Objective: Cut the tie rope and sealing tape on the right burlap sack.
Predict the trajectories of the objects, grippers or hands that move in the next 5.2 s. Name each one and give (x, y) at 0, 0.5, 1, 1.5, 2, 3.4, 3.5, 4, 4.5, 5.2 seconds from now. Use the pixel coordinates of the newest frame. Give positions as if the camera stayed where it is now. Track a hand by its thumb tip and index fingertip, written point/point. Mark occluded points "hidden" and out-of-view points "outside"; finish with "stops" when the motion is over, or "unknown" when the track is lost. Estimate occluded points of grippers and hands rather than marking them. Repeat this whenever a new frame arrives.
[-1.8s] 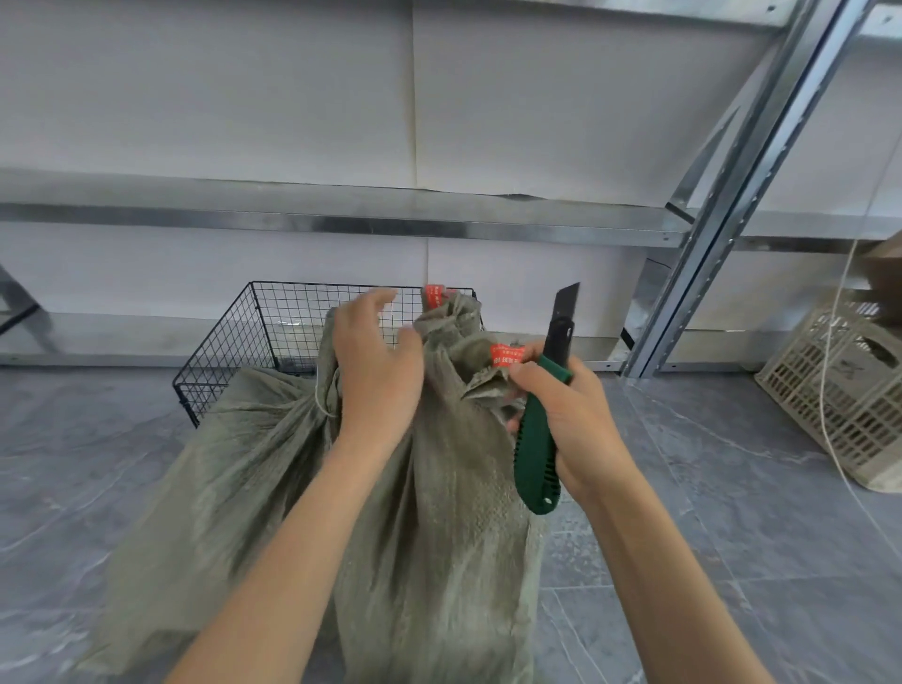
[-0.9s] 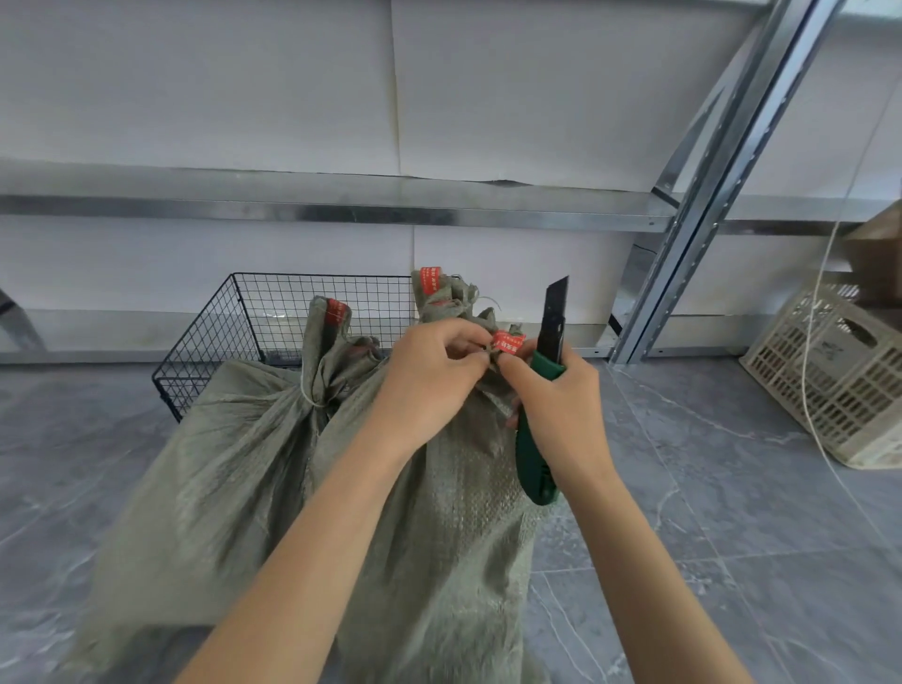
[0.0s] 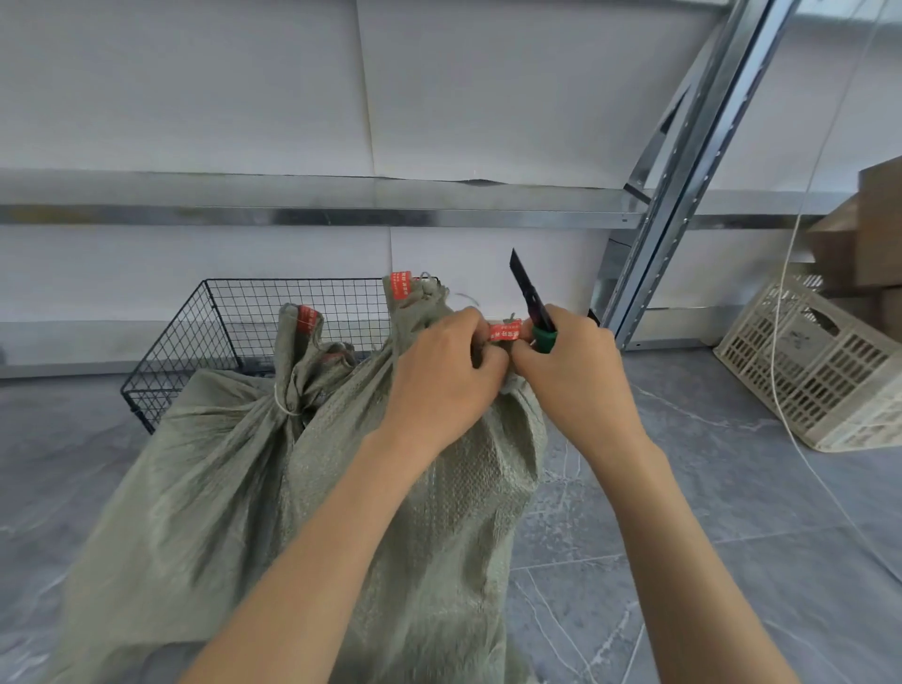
green utility knife: (545, 341) (567, 431) (559, 436) (550, 435) (539, 432) (486, 393) (487, 394) (521, 375) (505, 380) (489, 387)
gray-green woven sack with red tape: (420, 508) (423, 499) (419, 506) (414, 509) (414, 516) (405, 507) (406, 505) (410, 510) (414, 520) (404, 537)
left hand: (490, 345)/(482, 352) (477, 331)/(480, 340) (475, 325)/(476, 336) (470, 324)/(470, 338) (470, 334)/(468, 340) (442, 299)/(474, 323) (446, 293)/(474, 322) (452, 340)/(457, 314) (432, 341)/(436, 339) (391, 362)/(395, 364)
right hand: (520, 342)/(532, 355) (518, 363)/(511, 372) (501, 379)/(485, 393) (489, 379)/(474, 382) (487, 370)/(470, 378) (474, 322)/(461, 343) (473, 321)/(462, 340) (472, 313)/(490, 326) (434, 329)/(469, 348) (433, 364)/(440, 367)

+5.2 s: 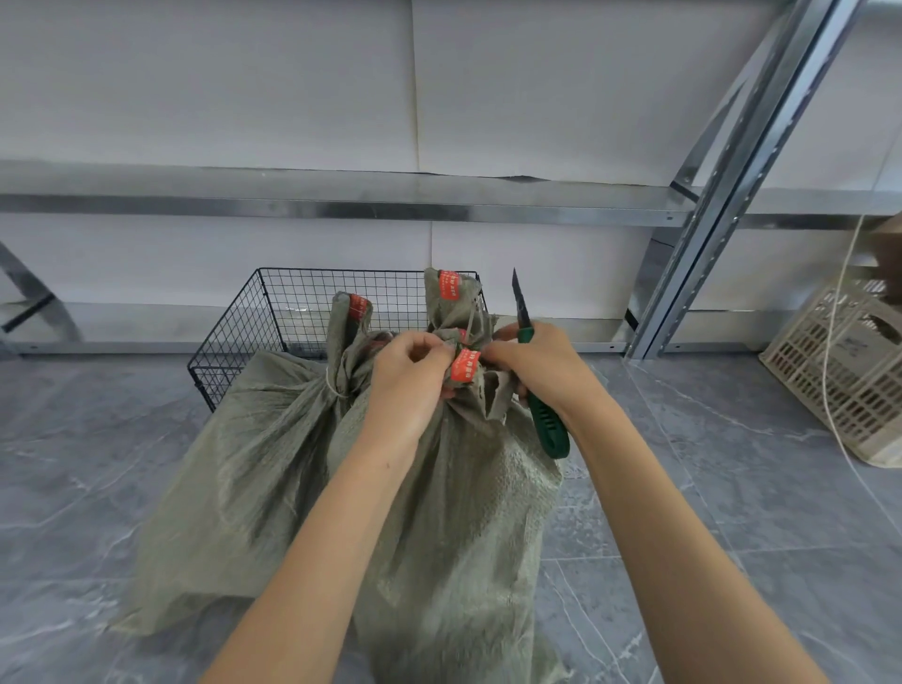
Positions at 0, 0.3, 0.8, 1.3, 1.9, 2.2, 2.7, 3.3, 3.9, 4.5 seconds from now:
green utility knife: (537, 374) (527, 384) (558, 383) (552, 371) (529, 446) (512, 441) (536, 401) (513, 346) (534, 368) (532, 422)
left hand: (446, 345)/(450, 347) (430, 355)/(436, 307) (445, 354)/(443, 377) (435, 330)/(427, 331) (429, 341)/(426, 345) (430, 348)/(424, 352) (430, 345)/(425, 337) (422, 339)/(400, 317) (445, 321)/(436, 331) (427, 322)/(430, 341)
right hand: (483, 349)/(490, 353) (484, 368)/(497, 370) (514, 362)/(519, 361) (502, 317)/(500, 318) (470, 402)/(475, 414) (468, 383)/(462, 394) (502, 347)/(498, 351) (493, 325)/(492, 335) (503, 339)/(507, 346) (469, 394)/(485, 419)

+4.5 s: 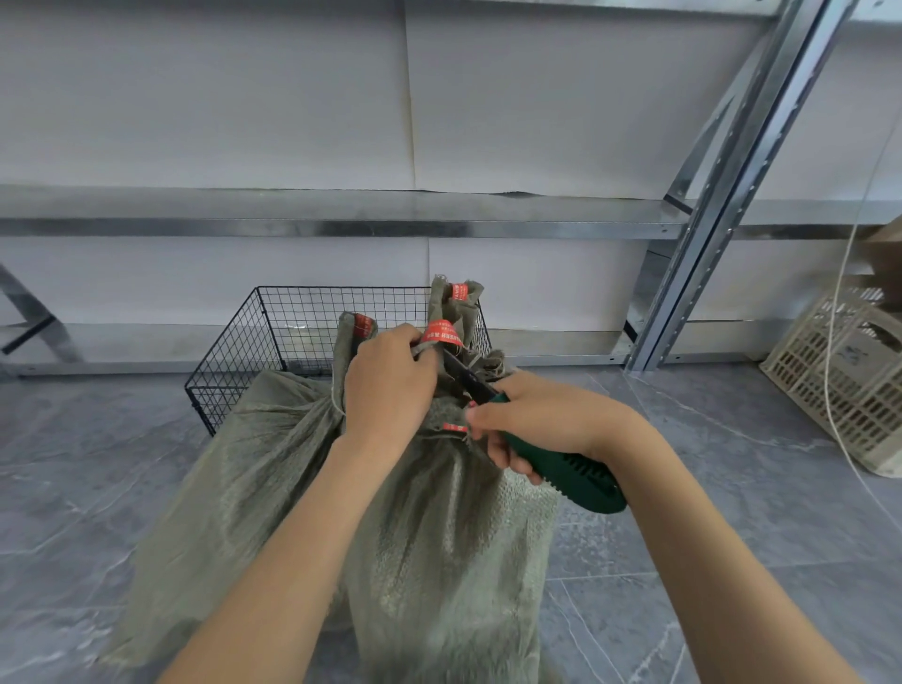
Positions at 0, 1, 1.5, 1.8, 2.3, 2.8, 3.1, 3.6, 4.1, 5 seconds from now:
green utility knife: (530, 440) (503, 417) (499, 416) (500, 377) (512, 380) (519, 379) (515, 383) (521, 382) (522, 381) (485, 428)
left hand: (422, 340)/(426, 358) (437, 336)/(435, 346) (462, 323)/(469, 345) (447, 338)/(467, 342) (436, 321)/(451, 321) (413, 318)/(404, 302) (467, 318)/(436, 307) (469, 344)/(468, 314) (449, 330)/(441, 326) (417, 316)/(409, 312)
right hand: (466, 413)/(481, 437) (453, 368)/(461, 397) (464, 354)/(466, 390) (479, 315)/(475, 350) (449, 338)/(478, 340) (472, 332)/(496, 331) (490, 354)/(490, 362) (494, 352)/(488, 357) (486, 342)/(491, 350) (433, 381)/(443, 405)

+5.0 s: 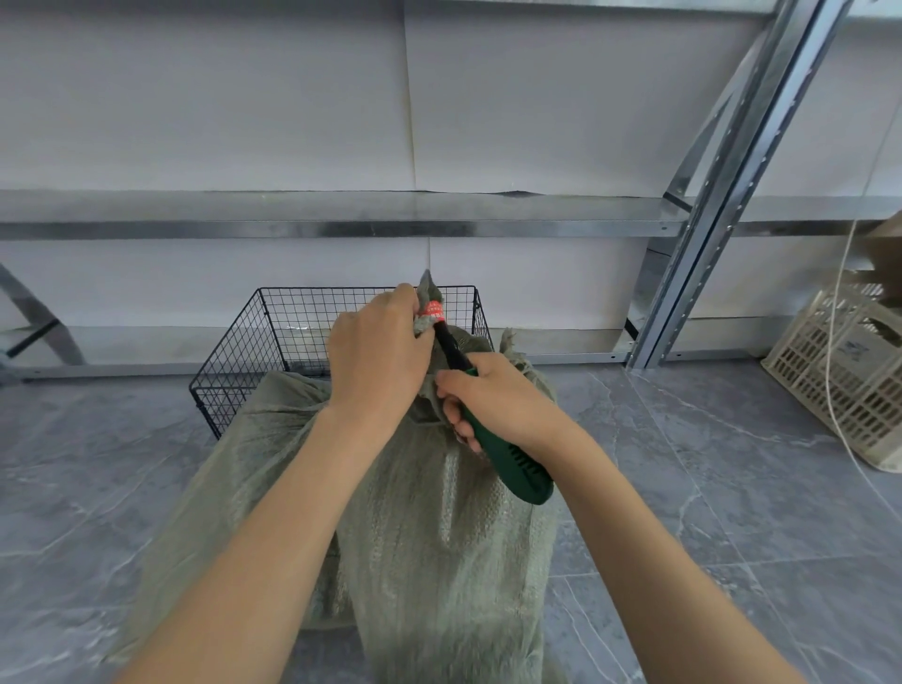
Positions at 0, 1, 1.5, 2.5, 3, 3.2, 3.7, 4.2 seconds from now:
green utility knife: (488, 423) (491, 415) (489, 354) (568, 425) (527, 431) (537, 405) (515, 366) (475, 287)
gray-green woven sack with red tape: (444, 515) (446, 513) (448, 518) (447, 514) (442, 515) (438, 509) (435, 502) (438, 413)
left hand: (419, 313)/(411, 309) (432, 327)/(428, 323) (421, 345)/(422, 362) (394, 328)/(396, 347) (392, 351)/(400, 367) (444, 341)/(434, 358) (465, 355)/(463, 347) (399, 268)/(413, 250)
right hand: (436, 377)/(445, 401) (446, 365)/(455, 390) (453, 300)/(460, 329) (487, 390)/(505, 381) (486, 416)/(485, 404) (506, 372)/(516, 379) (474, 335)/(483, 341) (431, 264)/(439, 263)

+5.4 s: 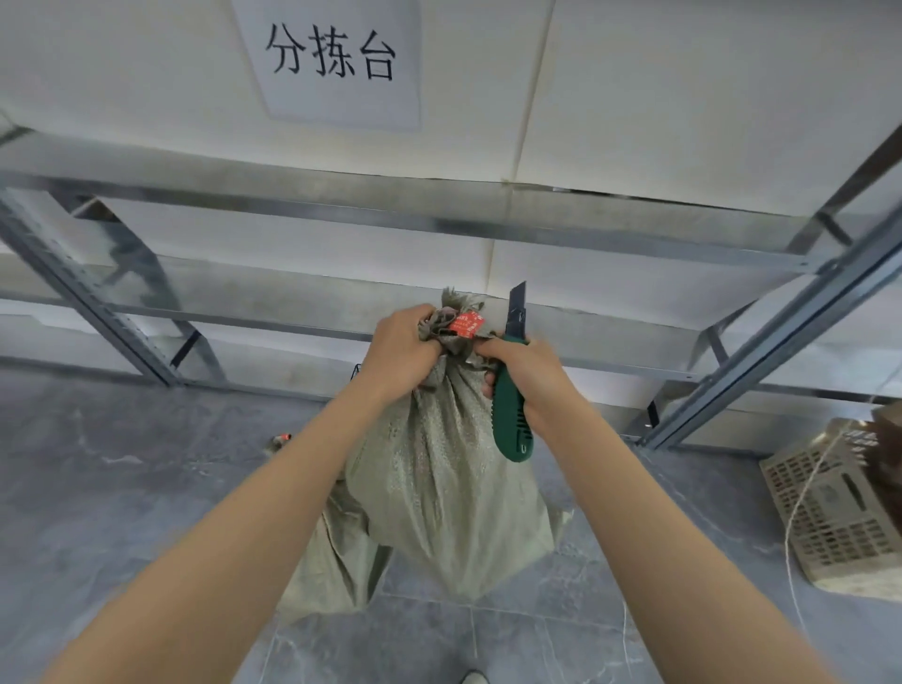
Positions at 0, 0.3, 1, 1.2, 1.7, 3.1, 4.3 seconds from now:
green utility knife: (512, 378) (542, 317) (526, 218) (522, 205) (514, 191) (546, 222) (529, 144)
gray-green woven sack with red tape: (448, 465) (455, 412) (442, 347) (439, 350) (447, 336) (441, 327) (461, 276)
left hand: (432, 345)/(438, 346) (446, 282)/(445, 281) (447, 118)/(446, 95) (458, 113)/(464, 98) (406, 112)/(444, 102) (444, 89)/(445, 89) (449, 150)/(405, 61)
right hand: (475, 348)/(484, 347) (519, 235)/(495, 270) (447, 173)/(475, 138) (469, 170)/(469, 162) (485, 132)/(493, 130) (447, 172)/(489, 116) (512, 91)/(497, 77)

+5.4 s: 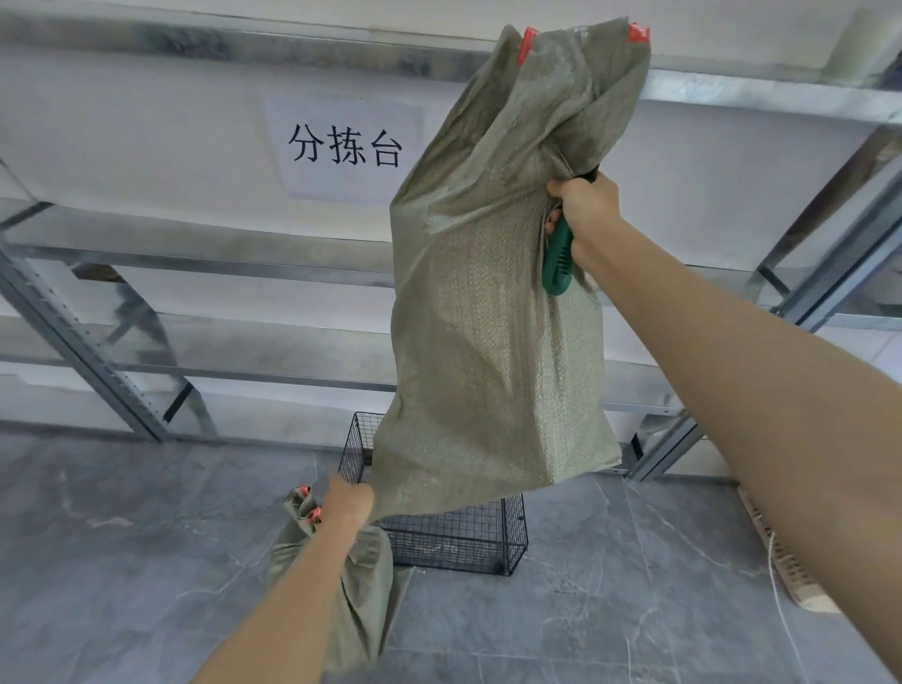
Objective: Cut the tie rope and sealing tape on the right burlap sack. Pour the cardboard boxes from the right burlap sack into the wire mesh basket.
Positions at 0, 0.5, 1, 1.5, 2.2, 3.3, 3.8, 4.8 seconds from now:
green utility knife: (564, 233) (568, 229) (578, 230) (572, 259) (527, 379) (493, 429) (491, 447) (433, 321)
gray-green woven sack with red tape: (496, 303) (496, 303) (506, 306) (481, 329) (397, 411) (409, 399) (402, 385) (392, 381)
right hand: (556, 194)/(557, 182) (555, 191)/(560, 185) (566, 196)/(571, 190) (567, 227)/(572, 222) (530, 349)/(530, 343) (482, 422)/(477, 421) (482, 444)/(476, 443) (410, 319)/(398, 287)

